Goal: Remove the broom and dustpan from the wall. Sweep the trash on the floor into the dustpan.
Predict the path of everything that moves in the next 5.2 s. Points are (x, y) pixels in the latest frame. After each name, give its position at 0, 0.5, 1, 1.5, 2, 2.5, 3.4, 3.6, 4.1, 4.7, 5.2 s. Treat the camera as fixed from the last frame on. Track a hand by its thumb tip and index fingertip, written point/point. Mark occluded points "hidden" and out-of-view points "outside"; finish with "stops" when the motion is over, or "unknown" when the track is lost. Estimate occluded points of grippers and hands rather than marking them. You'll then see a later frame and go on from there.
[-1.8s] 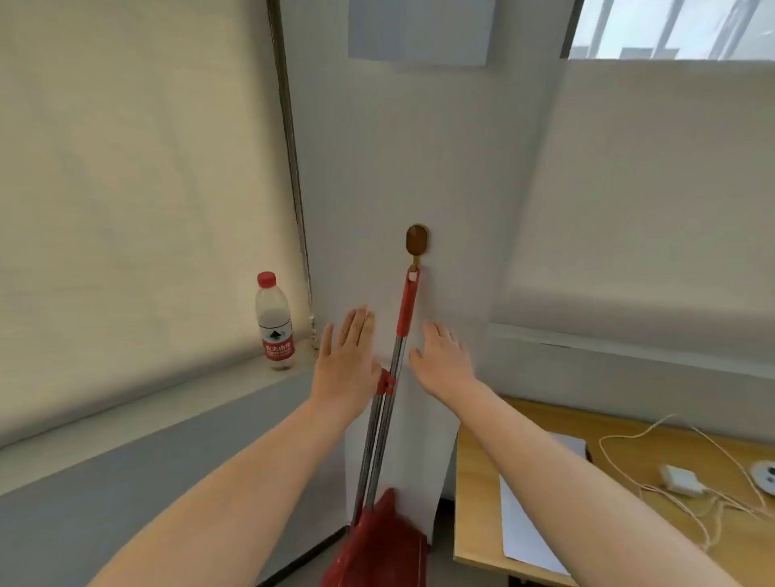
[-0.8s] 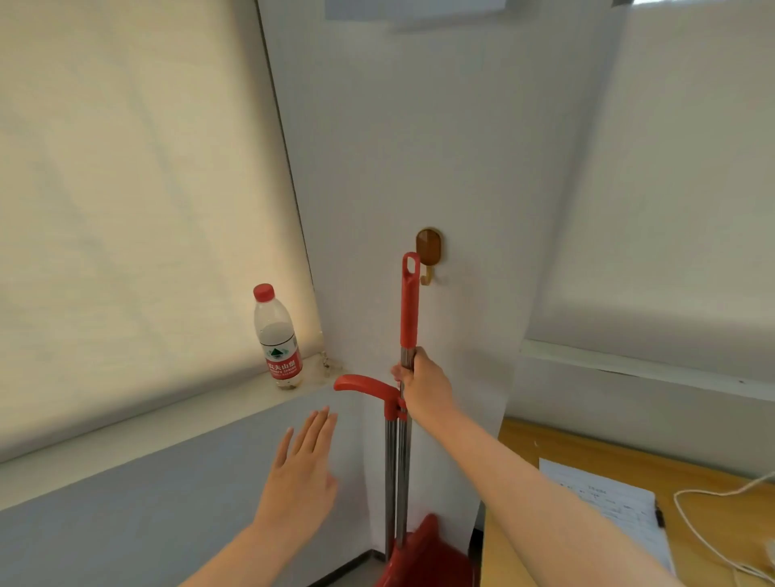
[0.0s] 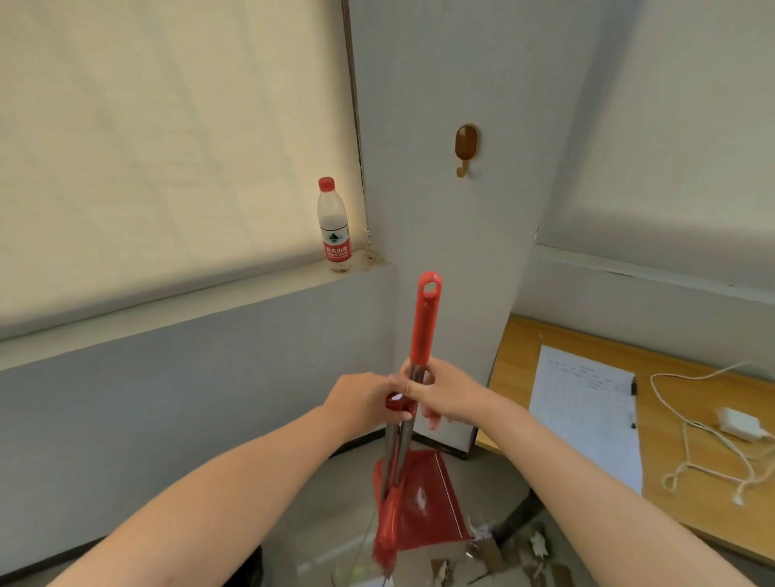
red broom with metal handle: (406, 436) (289, 528) outside outside outside outside outside outside outside outside outside
red long-handled dustpan: (420, 499) (352, 550) outside outside outside outside outside outside outside outside outside
pile of paper and cardboard scraps: (496, 559) (496, 559) (496, 559) (496, 559) (496, 559) (496, 559) (496, 559) outside outside outside outside
left hand: (411, 412)/(405, 394) (328, 497)/(329, 476) (247, 560)/(236, 529) outside outside outside outside outside outside outside outside
right hand: (387, 376)/(401, 385) (312, 467)/(327, 484) outside outside outside outside outside outside outside outside outside

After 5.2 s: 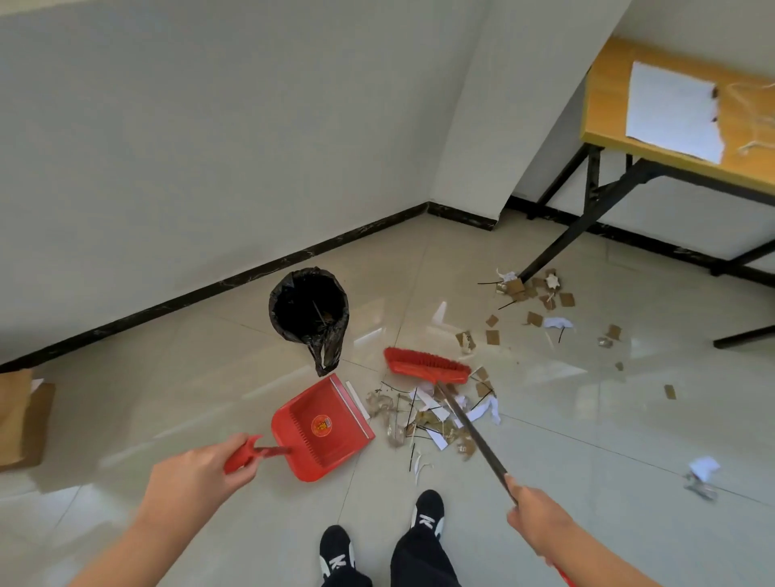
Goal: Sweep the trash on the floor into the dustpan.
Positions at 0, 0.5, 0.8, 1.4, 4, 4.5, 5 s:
red broom with metal handle: (472, 432) (437, 433) (389, 318) (323, 273) (644, 281) (592, 359) (580, 388)
red long-handled dustpan: (320, 427) (286, 462) (273, 436) (263, 392) hidden (469, 332) (420, 353)
left hand: (259, 460)/(248, 454) (276, 450)/(259, 436) (260, 457)/(248, 444) (270, 460)/(256, 432) unknown
right hand: (521, 511)/(511, 471) (494, 512)/(465, 478) (416, 352)/(414, 345) (373, 283)/(359, 278) (660, 312)/(656, 319) (616, 403)/(608, 401) (627, 444)/(607, 426)

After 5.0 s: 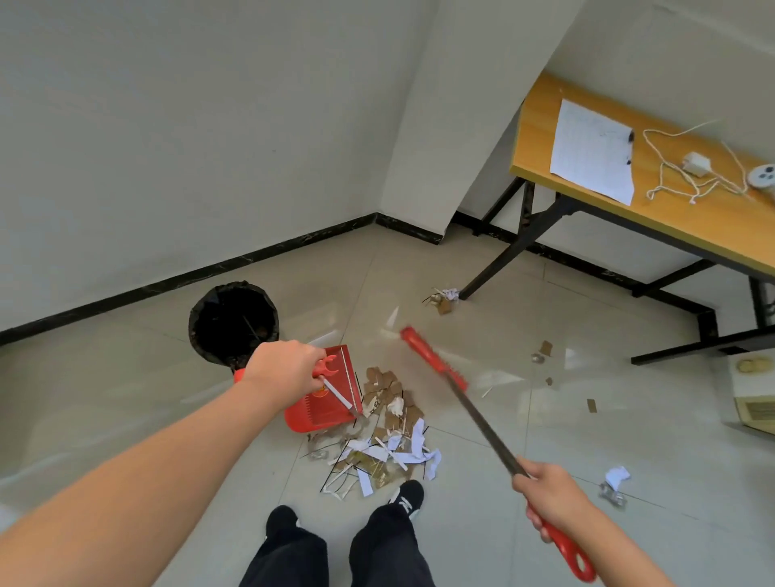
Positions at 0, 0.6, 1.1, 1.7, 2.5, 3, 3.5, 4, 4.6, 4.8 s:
red broom with metal handle: (484, 427) (460, 328) (417, 462) (490, 496) (741, 416) (692, 399) (614, 468) (516, 541) (763, 530) outside
red long-handled dustpan: (325, 393) (327, 360) (316, 374) (314, 432) (631, 409) (657, 380) (575, 378) (432, 451) (644, 429) (699, 428)
pile of paper and cardboard scraps: (381, 442) (381, 442) (374, 448) (373, 454) (373, 454) (373, 454) (373, 454) (379, 459) stops
left hand: (321, 370)/(310, 369) (312, 351)/(307, 346) (307, 370)/(306, 363) (340, 382)/(326, 374) (605, 362)/(587, 352) (639, 330)/(619, 323) (556, 332)/(549, 330) (416, 379)/(396, 382) (627, 394)/(605, 385) (679, 396)/(666, 385)
right hand: (521, 486)/(505, 467) (480, 365)/(474, 372) (449, 554)/(440, 522) (531, 585)/(519, 546) (751, 453)/(753, 460) (701, 443)/(704, 444) (638, 526)/(623, 524) outside outside/(765, 572) outside

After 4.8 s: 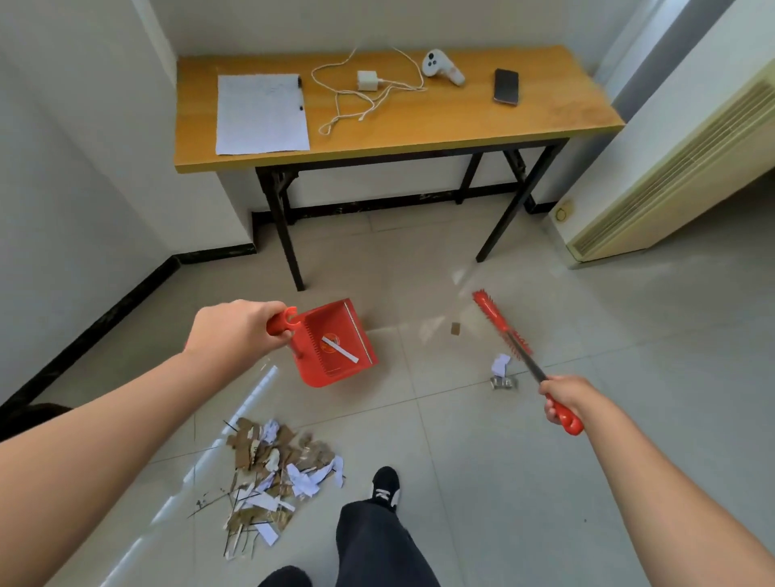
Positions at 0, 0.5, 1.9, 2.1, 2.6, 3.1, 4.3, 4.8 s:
red broom with metal handle: (527, 358) (542, 366) (254, 538) (209, 570) (233, 543) outside outside outside
red long-handled dustpan: (331, 343) (410, 317) (42, 576) outside outside outside outside outside
pile of paper and cardboard scraps: (276, 478) (276, 478) (272, 498) (263, 509) (240, 509) (240, 509) outside outside
left hand: (290, 327)/(282, 322) (365, 291)/(352, 287) outside outside outside outside outside outside
right hand: (546, 394)/(539, 387) (557, 357)/(557, 352) outside outside outside outside outside outside

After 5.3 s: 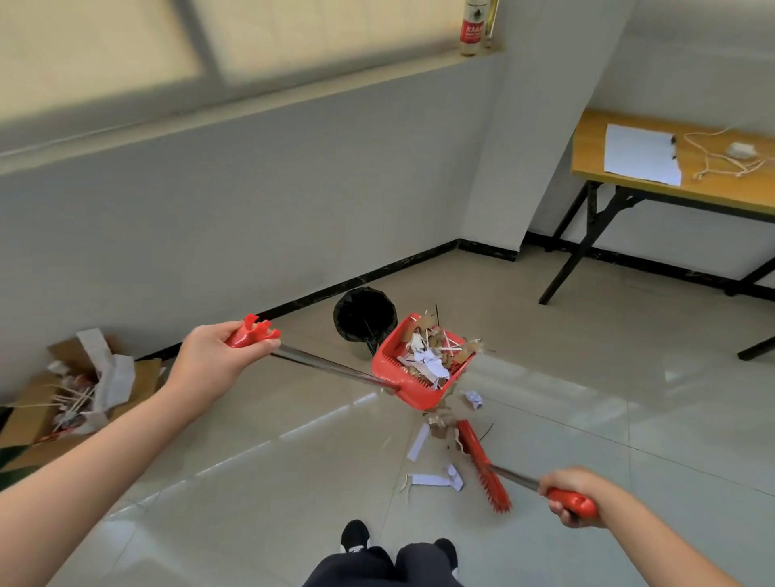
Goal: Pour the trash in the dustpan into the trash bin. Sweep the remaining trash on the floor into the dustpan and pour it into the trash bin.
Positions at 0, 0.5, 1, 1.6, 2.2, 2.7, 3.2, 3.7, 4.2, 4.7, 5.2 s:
red broom with metal handle: (517, 478) (481, 435) (452, 430) (431, 441) (431, 426) (445, 426) (506, 398) (493, 365) (436, 354) (465, 426) (372, 383)
red long-handled dustpan: (418, 363) (372, 315) (351, 308) (319, 299) (328, 285) (327, 273) (389, 326) (362, 417) (342, 387) (324, 417) (278, 410)
pile of paper and cardboard scraps: (432, 355) (392, 305) (375, 317) (355, 312) (419, 405) (419, 405) (419, 405) (419, 405) (421, 402) (427, 438) (429, 461)
left hand: (280, 338)/(275, 333) (224, 350)/(220, 367) (214, 382)/(208, 398) (236, 404)/(230, 412) (261, 419)/(261, 426) (240, 396)/(239, 406) (255, 337)/(238, 360) (304, 397)/(284, 411) (317, 389)/(307, 391) (290, 404)/(275, 411) (238, 393)/(220, 407)
right hand: (549, 503)/(552, 501) (515, 462)/(520, 460) (488, 457)/(491, 454) (469, 463)/(475, 462) (469, 452)/(473, 450) (490, 446)/(494, 442) (547, 417)/(554, 415) (522, 393)/(524, 387) (459, 377)/(456, 379) (528, 465)/(522, 464) (412, 413)/(404, 417)

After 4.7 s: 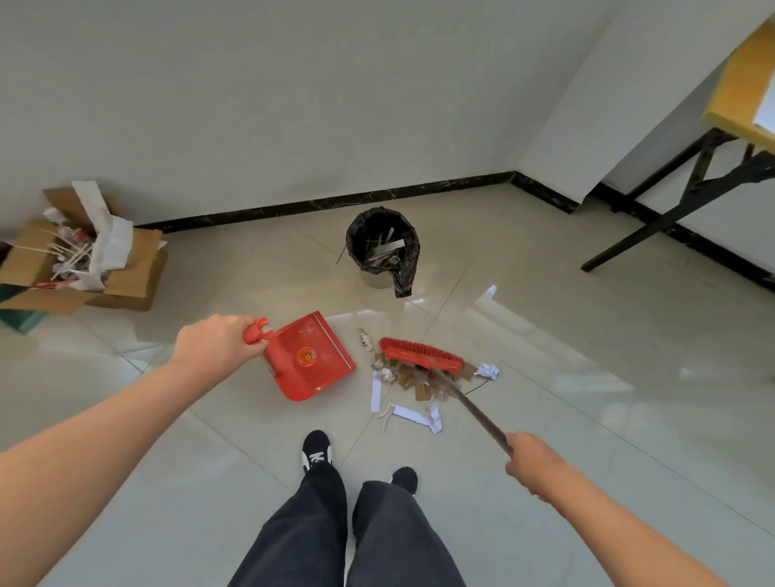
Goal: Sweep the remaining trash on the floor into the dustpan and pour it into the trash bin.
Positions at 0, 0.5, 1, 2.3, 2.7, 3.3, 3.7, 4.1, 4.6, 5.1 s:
red broom with metal handle: (465, 401) (371, 333) (281, 209) (419, 365) (527, 401) (517, 437) (386, 426) (336, 412) (400, 457) (430, 490)
red long-handled dustpan: (306, 357) (254, 338) (190, 239) (205, 291) (300, 349) (310, 352) (306, 342) (299, 348) (273, 348) (326, 371)
pile of paper and cardboard scraps: (418, 382) (415, 395) (415, 395) (415, 395) (415, 395) (415, 395) (367, 375) (306, 360) (275, 362) (329, 383)
left hand: (270, 334)/(252, 337) (209, 307)/(186, 319) (160, 238)/(161, 241) (163, 273)/(156, 272) (260, 332)/(269, 324) (286, 331)/(287, 324) (279, 328)/(279, 321) (297, 329)/(297, 323) (243, 312)/(252, 303) (196, 243)/(191, 238)
right hand: (523, 464)/(516, 461) (409, 381)/(398, 381) (297, 248)/(303, 245) (498, 408)/(480, 388) (612, 474)/(583, 442) (517, 485)/(513, 486) (377, 483)/(374, 479) (333, 477)/(338, 463) (396, 534)/(392, 519) (446, 544)/(445, 543)

